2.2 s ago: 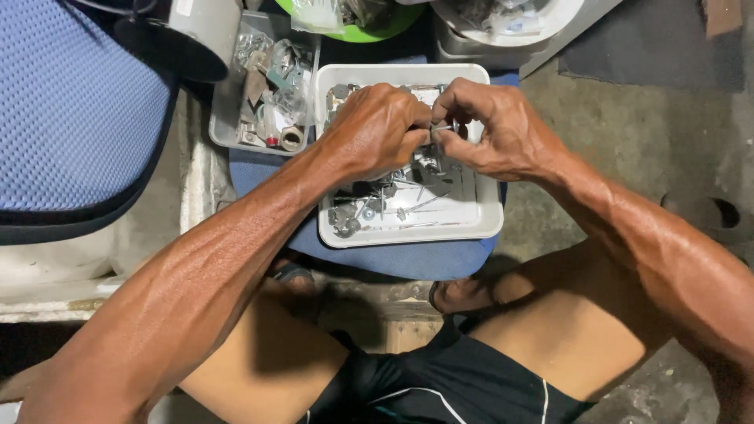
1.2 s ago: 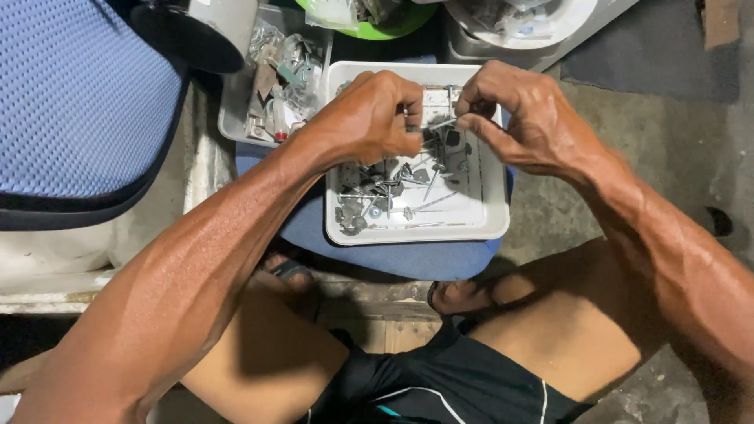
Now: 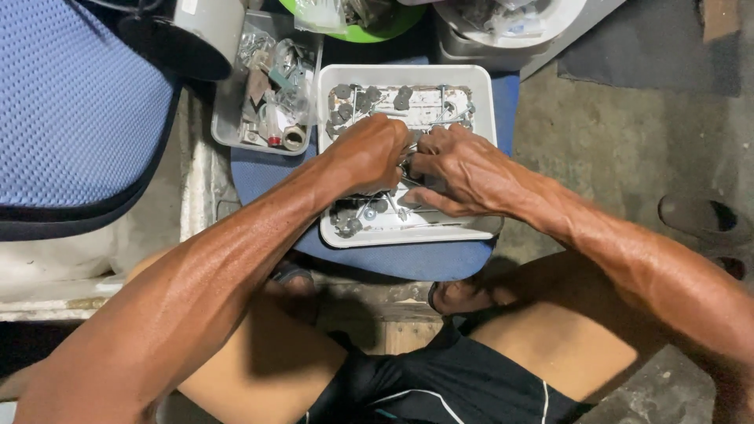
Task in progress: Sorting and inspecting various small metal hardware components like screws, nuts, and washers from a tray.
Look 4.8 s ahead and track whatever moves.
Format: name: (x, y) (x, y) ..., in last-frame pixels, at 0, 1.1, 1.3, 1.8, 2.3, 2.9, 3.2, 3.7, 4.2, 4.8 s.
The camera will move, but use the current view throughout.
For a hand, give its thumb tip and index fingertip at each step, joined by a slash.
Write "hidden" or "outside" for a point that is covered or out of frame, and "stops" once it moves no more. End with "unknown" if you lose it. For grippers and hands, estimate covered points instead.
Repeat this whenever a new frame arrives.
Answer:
silver roofing nail: hidden hidden hidden hidden (436, 105) (443, 108) (448, 91) (457, 117) hidden hidden
left hand: (392, 180)/(383, 174) (430, 112)/(424, 115) (429, 117)/(423, 115) (392, 74)/(391, 88) (421, 118)/(425, 113) (431, 109)/(423, 123) (440, 87)/(423, 96) (394, 152)/(386, 134) (389, 157)/(381, 155) (420, 99)/(416, 85)
right hand: (417, 192)/(418, 176) (441, 120)/(452, 100) (438, 123)/(450, 114) (405, 184)/(395, 175) (454, 94)/(448, 88) (450, 106)/(454, 103) (464, 89)/(462, 92) (471, 114)/(476, 113) (448, 141)/(445, 136) (455, 103)/(451, 112)

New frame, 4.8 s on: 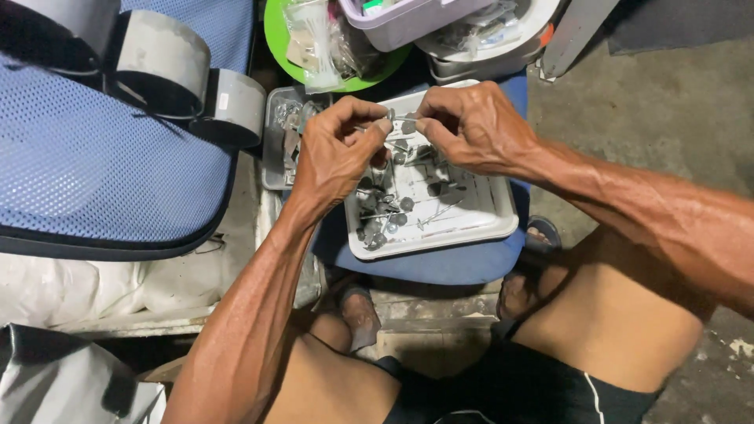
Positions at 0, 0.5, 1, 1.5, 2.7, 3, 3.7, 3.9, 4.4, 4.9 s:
silver roofing nail: (403, 119) (418, 116) (423, 115) (415, 131) hidden hidden hidden hidden hidden hidden
silver roofing nail: hidden hidden hidden hidden (421, 149) (414, 144) (419, 130) (415, 147) hidden hidden
left hand: (386, 127)/(384, 116) (407, 126)/(414, 112) (412, 126)/(414, 123) (409, 137)/(408, 141) (404, 157)/(412, 148) (398, 153)/(405, 149) (418, 153)/(415, 123) (415, 150)/(416, 141) (395, 173)/(408, 162) (411, 168)/(416, 165)
right hand: (427, 121)/(426, 129) (433, 113)/(439, 120) (435, 113)/(435, 116) (424, 137)/(428, 126) (430, 145)/(423, 141) (428, 141)/(421, 132) (430, 130)/(432, 124) (424, 138)/(428, 135) (456, 134)/(459, 134) (440, 149)/(436, 143)

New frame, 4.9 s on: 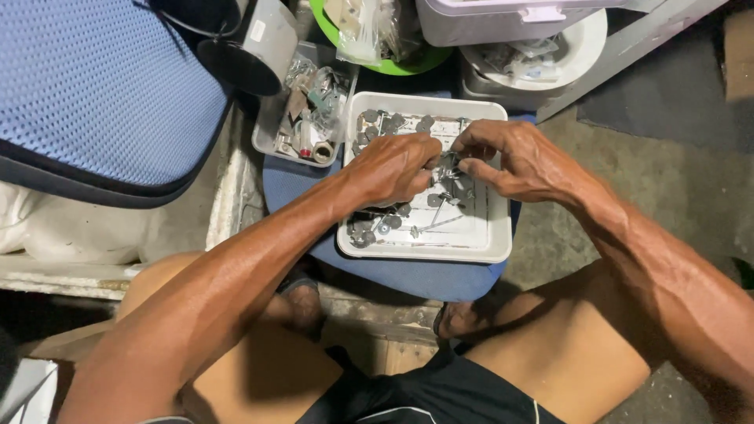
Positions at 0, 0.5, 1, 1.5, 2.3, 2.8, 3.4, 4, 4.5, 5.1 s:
silver roofing nail: (451, 160) (455, 154) (452, 154) (453, 140) hidden hidden hidden hidden hidden hidden
left hand: (421, 174)/(426, 172) (436, 158)/(443, 158) (434, 154)/(436, 160) (445, 139)/(445, 135) (396, 193)/(392, 196) (440, 148)/(440, 141) (441, 143)/(440, 138) (412, 143)/(410, 147) (387, 188)/(383, 184) (412, 175)/(418, 180)
right hand: (464, 165)/(460, 158) (465, 154)/(462, 146) (448, 158)/(450, 148) (451, 149)/(455, 141) (473, 157)/(472, 150) (458, 145)/(449, 143) (454, 146)/(452, 143) (455, 163)/(461, 147) (461, 157)/(462, 144) (444, 167)/(442, 163)

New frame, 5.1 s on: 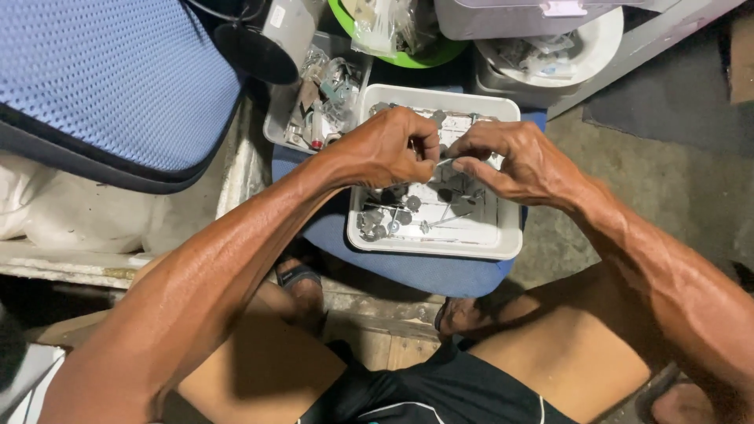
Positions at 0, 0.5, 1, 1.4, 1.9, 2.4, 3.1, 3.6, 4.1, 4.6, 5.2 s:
silver roofing nail: (445, 161) (453, 125) (453, 137) (452, 144) (450, 150) hidden hidden hidden hidden hidden hidden
silver roofing nail: hidden hidden hidden hidden hidden hidden (455, 137) (462, 143) (462, 132) (468, 145) hidden
left hand: (424, 169)/(431, 175) (438, 129)/(433, 120) (444, 141)/(450, 132) (434, 144)/(444, 138) (426, 151)/(433, 144) (398, 206)/(390, 208) (447, 124)/(433, 127) (449, 144)/(449, 137) (445, 126)/(443, 131) (417, 137)/(421, 142) (426, 151)/(427, 156)
right hand: (456, 162)/(454, 158) (476, 125)/(479, 129) (464, 142)/(466, 139) (459, 151)/(462, 139) (451, 163)/(454, 145) (468, 156)/(468, 137) (464, 139)/(468, 146) (472, 140)/(477, 147) (469, 130)/(473, 113) (478, 150)/(479, 140) (453, 190)/(459, 185)

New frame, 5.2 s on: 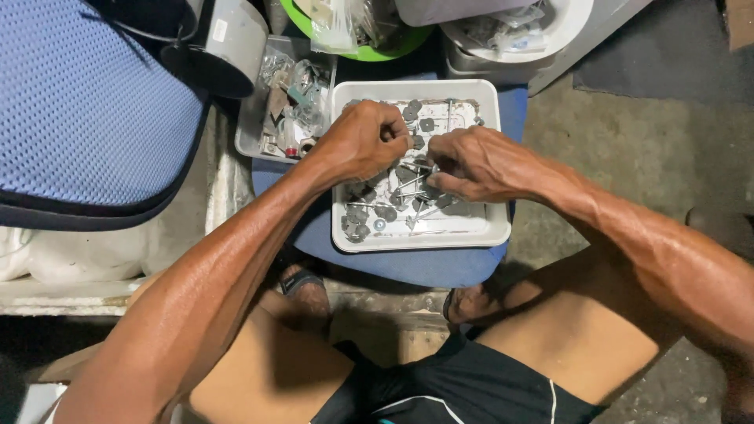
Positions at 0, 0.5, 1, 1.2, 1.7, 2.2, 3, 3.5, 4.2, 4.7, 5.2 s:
silver roofing nail: hidden (463, 117) (455, 132) (457, 136) (458, 137) (456, 139) hidden hidden hidden hidden hidden
left hand: (402, 145)/(404, 149) (401, 143)/(406, 151) (406, 158)/(404, 162) (419, 125)/(422, 127) (434, 131)/(437, 128) (434, 136)/(440, 133) (422, 124)/(432, 134) (416, 120)/(408, 149) (407, 103)/(412, 104) (430, 107)/(436, 115) (443, 110)/(446, 115)
right hand: (436, 181)/(442, 174) (476, 132)/(479, 123) (471, 149)/(474, 138) (473, 150)/(476, 143) (478, 150)/(478, 144) (474, 156)/(473, 149) (473, 178)/(484, 162) (472, 114)/(450, 98) (455, 120)/(459, 117) (450, 115)/(457, 123) (447, 123)/(458, 113)

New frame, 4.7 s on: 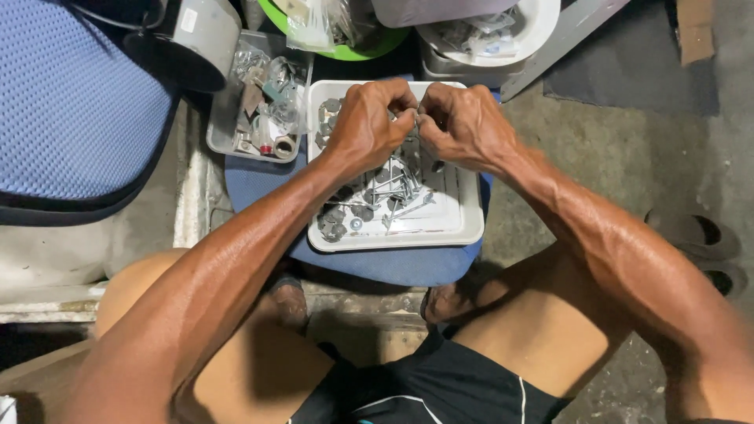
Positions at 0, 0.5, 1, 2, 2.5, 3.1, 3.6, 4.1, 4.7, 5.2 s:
silver roofing nail: hidden hidden hidden (428, 151) (432, 142) (443, 124) hidden hidden hidden hidden
round gray washer: hidden hidden hidden hidden hidden hidden hidden (428, 116) (433, 101) (421, 109)
left hand: (408, 109)/(413, 117) (420, 112)/(422, 117) (391, 151)/(393, 156) (404, 127)/(406, 133) (422, 134)/(424, 141) (374, 131)/(374, 132) (384, 167)/(378, 167) (417, 196)/(415, 201) (437, 136)/(444, 135) (420, 113)/(414, 111)
right hand: (426, 117)/(433, 125) (424, 125)/(434, 116) (430, 189)/(422, 180) (440, 159)/(441, 157) (440, 149)/(439, 138) (455, 135)/(452, 131) (414, 131)/(416, 125) (434, 113)/(438, 119) (440, 96)/(439, 106) (428, 109)/(426, 114)

